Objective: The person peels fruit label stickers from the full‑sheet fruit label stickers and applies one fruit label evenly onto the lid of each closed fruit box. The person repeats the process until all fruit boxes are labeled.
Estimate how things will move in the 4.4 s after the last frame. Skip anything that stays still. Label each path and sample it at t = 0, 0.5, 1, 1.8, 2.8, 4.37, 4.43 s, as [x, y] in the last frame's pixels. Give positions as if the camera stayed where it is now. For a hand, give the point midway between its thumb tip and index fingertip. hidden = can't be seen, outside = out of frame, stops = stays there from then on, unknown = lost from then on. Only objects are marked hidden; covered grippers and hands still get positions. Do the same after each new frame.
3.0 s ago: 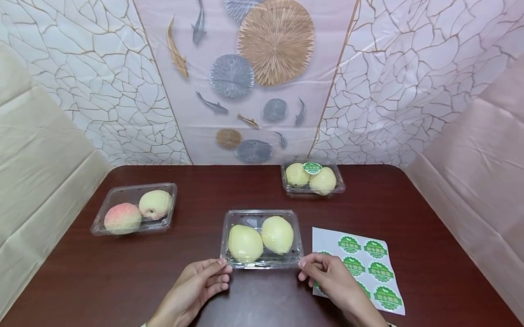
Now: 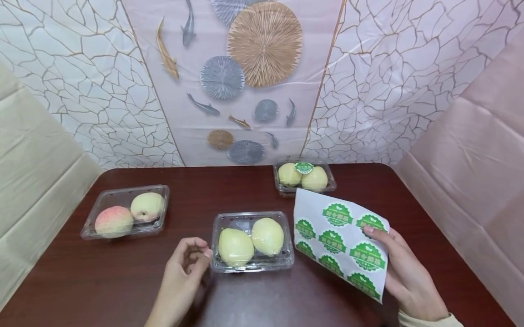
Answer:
white sheet of green fruit labels: [340, 242] [274, 273] [265, 278] [267, 288] [269, 290] [313, 263] [317, 261]
round green fruit label sticker: [337, 215] [272, 250] [262, 259] [262, 266] [265, 277] [255, 274] [255, 273]
round green fruit label sticker: [371, 225] [312, 261] [297, 270] [287, 275] [286, 289] [343, 241] [347, 239]
left hand: [219, 249] [263, 274] [269, 273] [269, 280] [271, 292] [241, 278] [241, 278]
right hand: [362, 224] [307, 255] [290, 271] [278, 280] [277, 289] [338, 239] [344, 236]

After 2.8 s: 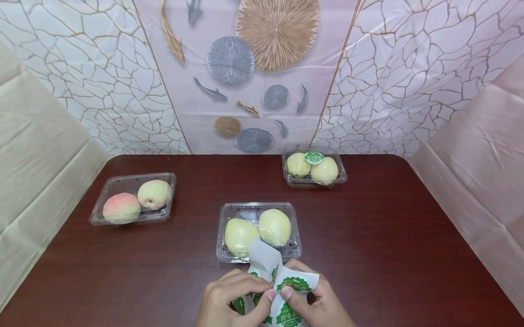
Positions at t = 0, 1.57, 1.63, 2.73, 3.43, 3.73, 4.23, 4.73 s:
white sheet of green fruit labels: [277, 287] [322, 258] [325, 256] [346, 255] stops
round green fruit label sticker: [273, 273] [263, 270] [263, 269] [253, 259] [273, 263] [271, 278] [268, 282] [261, 269]
round green fruit label sticker: [295, 286] [354, 237] [358, 235] [365, 235] stops
left hand: [279, 289] [249, 274] [248, 274] [245, 261] [270, 279] [255, 263] [255, 273] [249, 270]
right hand: [285, 285] [349, 235] [355, 232] [273, 283] [278, 281] [285, 290] [284, 292] [282, 276]

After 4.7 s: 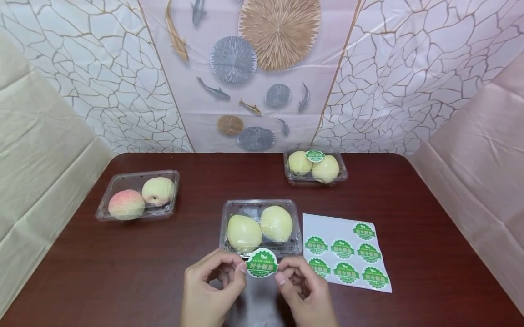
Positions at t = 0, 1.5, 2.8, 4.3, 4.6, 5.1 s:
round green fruit label sticker: [262, 263] [259, 225] [263, 221] stops
left hand: [251, 265] [251, 224] [254, 219] [254, 219] [253, 219] [252, 213]
right hand: [283, 271] [277, 225] [281, 218] [280, 218] [278, 216] [278, 214]

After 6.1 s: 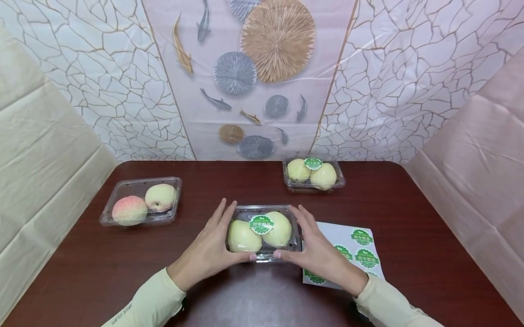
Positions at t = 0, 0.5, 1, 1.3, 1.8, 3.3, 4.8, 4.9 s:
clear plastic box of two yellow fruits: [262, 233] [261, 232] [255, 222] [255, 212] [253, 208] [250, 186] [251, 174] [252, 175]
round green fruit label sticker: [261, 224] [260, 224] [255, 215] [255, 206] [253, 201] [250, 179] [251, 166] [251, 166]
left hand: [251, 226] [251, 228] [246, 219] [245, 210] [243, 205] [237, 186] [238, 174] [239, 175]
right hand: [286, 227] [282, 230] [278, 221] [277, 213] [275, 208] [272, 204] stops

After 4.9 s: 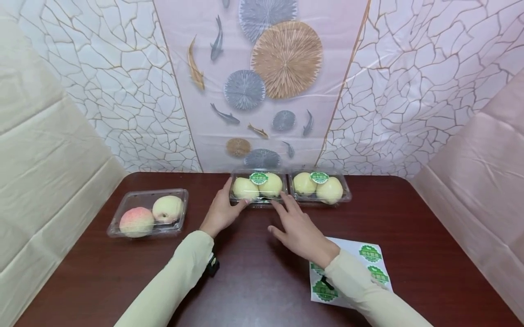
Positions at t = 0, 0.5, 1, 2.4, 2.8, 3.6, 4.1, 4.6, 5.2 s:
white sheet of green fruit labels: [356, 262] [356, 262] [352, 273] [348, 279] [318, 273] [289, 286] [289, 284] [283, 280] [278, 286]
round green fruit label sticker: [370, 253] [370, 253] [370, 253] [369, 260] [342, 257] [309, 260] [307, 259] [300, 262] [300, 262]
left hand: [245, 186] [258, 209] [259, 270] [263, 305] [266, 278] [259, 268] [256, 268] [259, 257] [307, 270]
right hand: [277, 213] [327, 239] [363, 254] [359, 263] [333, 260] [319, 264] [317, 266] [309, 274] [308, 275]

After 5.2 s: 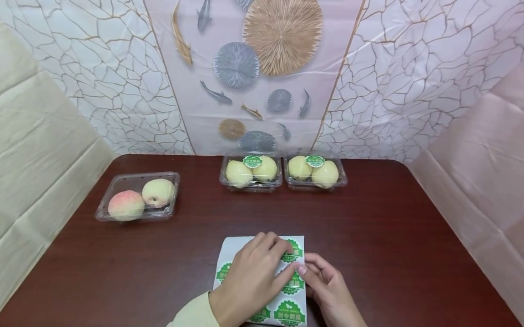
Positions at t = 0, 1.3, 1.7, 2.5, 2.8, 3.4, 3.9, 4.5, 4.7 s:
white sheet of green fruit labels: [264, 282] [272, 288] [270, 287] [266, 284] [263, 283] [257, 283] [272, 276] [295, 263] [294, 262]
round green fruit label sticker: [292, 251] [295, 255] [295, 255] [291, 247] [285, 242] [272, 232] [258, 237] [240, 244] [246, 243]
left hand: [299, 258] [298, 259] [296, 256] [289, 243] [282, 238] [269, 226] unknown
right hand: [300, 262] [304, 264] [304, 265] [303, 264] [303, 263] [302, 263] [315, 255] [334, 245] [320, 249]

